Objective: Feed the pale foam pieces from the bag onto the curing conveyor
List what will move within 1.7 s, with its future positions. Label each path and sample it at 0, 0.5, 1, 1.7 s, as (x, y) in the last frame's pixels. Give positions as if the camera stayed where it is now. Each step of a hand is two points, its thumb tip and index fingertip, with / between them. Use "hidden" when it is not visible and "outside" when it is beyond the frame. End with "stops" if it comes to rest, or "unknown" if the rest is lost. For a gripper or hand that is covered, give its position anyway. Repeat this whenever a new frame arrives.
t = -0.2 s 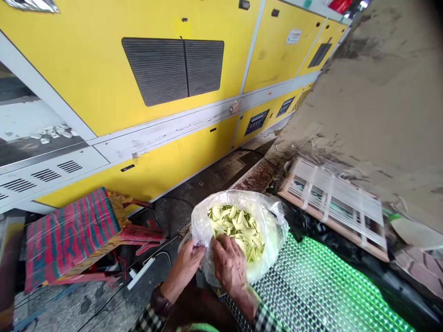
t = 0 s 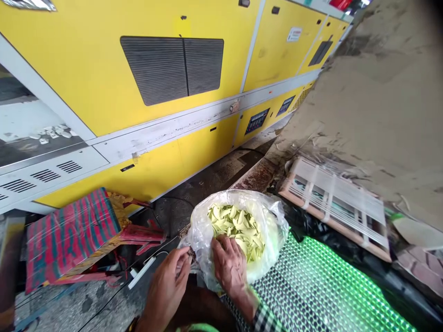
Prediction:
clear plastic bag of foam pieces: (238, 235) (239, 235) (241, 235) (237, 225)
left hand: (195, 259)/(192, 250) (208, 225)/(214, 224) (209, 234)/(211, 228) (204, 220)/(210, 221)
right hand: (219, 251)/(211, 240) (220, 259)/(217, 239) (219, 253)/(213, 234) (211, 246)/(206, 229)

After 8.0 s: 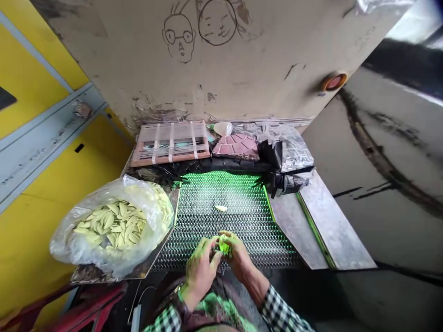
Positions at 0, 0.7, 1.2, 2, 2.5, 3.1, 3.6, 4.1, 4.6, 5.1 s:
small bunch of pale foam pieces: (224, 244) (228, 236) (231, 243) hidden hidden hidden hidden hidden hidden hidden
pale foam piece: hidden hidden (213, 220) (213, 220) (210, 179) (195, 200) (195, 200) hidden hidden hidden
pale foam piece: hidden hidden hidden (251, 247) (242, 216) (219, 197) (219, 197) hidden hidden hidden
left hand: (216, 254)/(220, 246) (221, 230)/(222, 228) (205, 226)/(208, 226) (209, 203)/(209, 201) (207, 182)/(209, 184) (193, 234)/(198, 229) (139, 222)/(120, 204) (133, 224)/(125, 201) (103, 211)/(111, 206) (100, 209)/(111, 205)
right hand: (223, 239)/(222, 235) (224, 231)/(226, 225) (227, 235)/(228, 231) (243, 234)/(245, 232) (240, 233)/(235, 221) (241, 229)/(239, 216) (162, 241)/(159, 228) (144, 238)/(142, 228) (143, 231)/(143, 223) (124, 234)/(118, 230)

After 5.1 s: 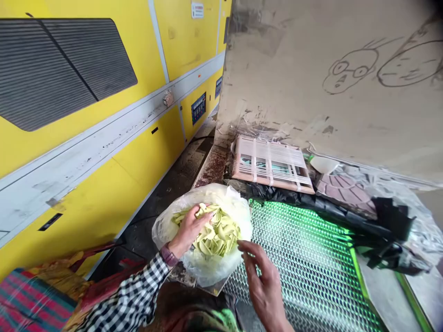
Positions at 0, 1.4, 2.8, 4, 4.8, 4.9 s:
handful of pale foam pieces: (205, 214) hidden (305, 309) (318, 312) (291, 285) (290, 285)
pale foam piece: hidden hidden (315, 236) (323, 219) stops
pale foam piece: hidden hidden hidden (330, 297) (323, 241) (323, 241)
right hand: (248, 256)/(240, 246) (267, 257)/(261, 251) (307, 233)/(306, 234) (322, 286)/(318, 292) (313, 283)/(306, 286) (315, 283)/(306, 279)

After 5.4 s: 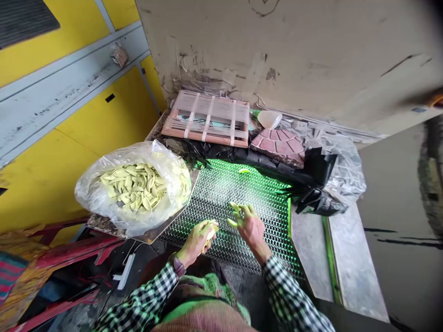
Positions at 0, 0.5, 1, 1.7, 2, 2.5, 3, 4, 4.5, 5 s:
handful of pale foam pieces: (209, 236) (210, 234) (209, 229) (215, 234) (222, 237) (216, 236) (211, 233) (210, 233) (208, 228) (207, 221)
pale foam piece: (235, 207) (237, 194) (240, 182) hidden hidden hidden hidden hidden hidden hidden
pale foam piece: hidden hidden (235, 205) (250, 176) (250, 176) hidden hidden hidden hidden hidden
pale foam piece: hidden hidden hidden (239, 221) (241, 209) (241, 209) (241, 209) hidden hidden hidden
pale foam piece: hidden hidden hidden hidden hidden (238, 217) (239, 195) hidden hidden hidden
pale foam piece: hidden hidden hidden hidden hidden hidden (233, 225) (240, 182) (240, 182) hidden
left hand: (215, 223)/(219, 227) (216, 223)/(218, 225) (215, 219)/(211, 227) (222, 224)/(218, 226) (230, 230)/(224, 225) (221, 223)/(217, 227) (216, 222)/(213, 226) (220, 221)/(220, 225) (209, 213)/(211, 212) (209, 211)/(208, 208)
right hand: (236, 213)/(237, 213) (238, 193)/(239, 190) (243, 218)/(239, 218) (243, 228)/(237, 224) (229, 227)/(229, 233) (235, 234)/(232, 226) (242, 226)/(241, 226) (215, 229)/(216, 233) (222, 238)/(220, 229) (233, 225)/(233, 229)

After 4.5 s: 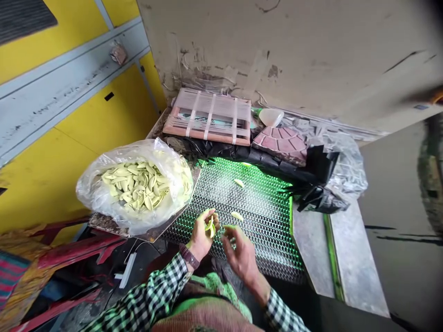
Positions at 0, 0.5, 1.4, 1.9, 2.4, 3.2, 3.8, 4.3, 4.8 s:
pale foam piece: hidden (232, 223) (237, 191) (237, 191) hidden hidden hidden hidden hidden
pale foam piece: hidden hidden hidden (228, 224) (228, 213) (228, 213) hidden hidden hidden
pale foam piece: hidden hidden hidden (239, 224) (238, 234) (244, 200) (244, 200) hidden hidden
pale foam piece: hidden hidden hidden hidden hidden (221, 231) (234, 175) stops
pale foam piece: hidden hidden hidden hidden hidden hidden hidden (231, 228) (216, 189)
left hand: (211, 211)/(213, 211) (210, 209)/(210, 206) (226, 220)/(224, 221) (226, 221)/(227, 223) (213, 223)/(218, 224) (217, 219)/(219, 216) (226, 228)/(227, 221) (153, 212)/(160, 207) (161, 190)/(157, 168)
right hand: (224, 236)/(223, 227) (235, 222)/(235, 227) (231, 223)/(233, 226) (241, 223)/(240, 224) (245, 241)/(238, 235) (227, 228)/(229, 233) (223, 233)/(222, 235) (227, 221)/(226, 215) unknown

